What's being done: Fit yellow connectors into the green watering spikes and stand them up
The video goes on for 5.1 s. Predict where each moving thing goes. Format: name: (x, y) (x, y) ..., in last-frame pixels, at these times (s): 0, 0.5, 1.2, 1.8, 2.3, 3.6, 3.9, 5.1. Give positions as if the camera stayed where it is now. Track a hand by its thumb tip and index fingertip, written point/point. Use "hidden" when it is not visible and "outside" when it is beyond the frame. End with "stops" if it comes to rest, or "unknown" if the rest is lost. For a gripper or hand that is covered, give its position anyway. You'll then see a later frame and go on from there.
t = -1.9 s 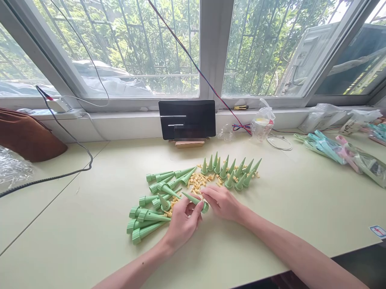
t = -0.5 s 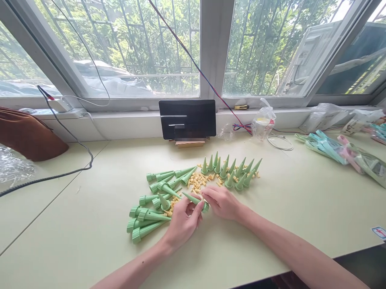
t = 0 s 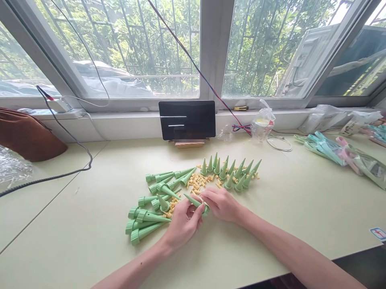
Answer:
green watering spike: (197, 203) (196, 203) (197, 203) (197, 203) (195, 198) (195, 197) (194, 197) (196, 191)
left hand: (205, 205)/(204, 207) (204, 204)/(204, 206) (204, 203)/(202, 206) (205, 203)/(204, 206) (202, 201)/(202, 198) (202, 200)/(201, 196) (201, 199)/(200, 196) (200, 199)/(197, 186)

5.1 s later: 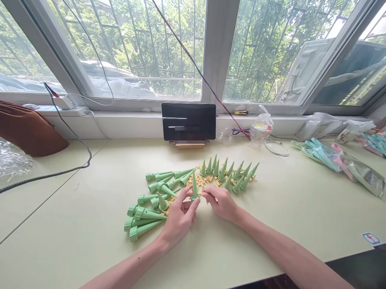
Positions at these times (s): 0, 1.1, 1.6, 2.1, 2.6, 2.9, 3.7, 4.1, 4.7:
left hand: (199, 199)/(196, 186) (198, 200)/(196, 187) (197, 197)/(196, 185) (189, 192)/(193, 188) (191, 193)/(196, 190) (195, 194)/(199, 191) (203, 200)/(200, 193) stops
right hand: (205, 194)/(204, 199) (205, 197)/(212, 205) (203, 199)/(214, 207) (205, 199)/(213, 209) (201, 197)/(201, 195) (202, 195)/(203, 190) (203, 194)/(207, 188) (203, 194)/(206, 173) (203, 196)/(202, 184)

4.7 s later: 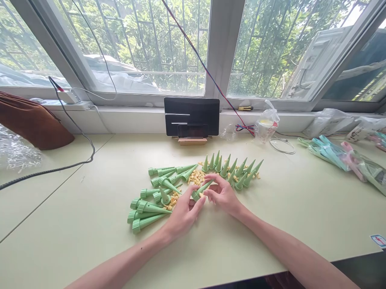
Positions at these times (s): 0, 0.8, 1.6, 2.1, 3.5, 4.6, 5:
left hand: (205, 197)/(203, 191) (204, 197)/(202, 192) (204, 197)/(203, 194) (203, 197)/(204, 194) (196, 192)/(197, 198) (200, 193)/(200, 198) (200, 193)/(197, 204)
right hand: (204, 192)/(204, 180) (202, 192)/(202, 187) (202, 193)/(203, 189) (202, 192)/(204, 189) (205, 187)/(209, 172) (205, 189)/(208, 191) (203, 193)/(204, 193)

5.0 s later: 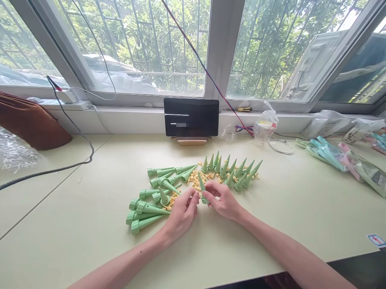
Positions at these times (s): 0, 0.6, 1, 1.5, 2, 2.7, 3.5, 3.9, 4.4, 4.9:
right hand: (203, 193)/(203, 193) (201, 200)/(198, 197) (200, 201)/(196, 194) (200, 201)/(196, 196) (201, 200)/(198, 195) (202, 197)/(200, 192) (202, 198)/(195, 195) (204, 194)/(196, 191) (205, 193)/(196, 189) (205, 193)/(204, 198)

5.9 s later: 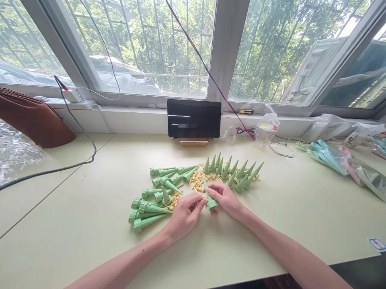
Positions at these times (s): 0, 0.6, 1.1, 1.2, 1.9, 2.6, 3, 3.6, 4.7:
green watering spike: (209, 197) (204, 190) (203, 190) (203, 191) (205, 195) (207, 200) (207, 195) (209, 199) (204, 191)
right hand: (206, 189)/(206, 196) (207, 191)/(205, 193) (206, 196)/(202, 192) (206, 197)/(201, 191) (207, 197)/(202, 192) (206, 198)/(203, 196) (205, 200)/(203, 193) (206, 195)/(205, 194) (206, 197)/(204, 192)

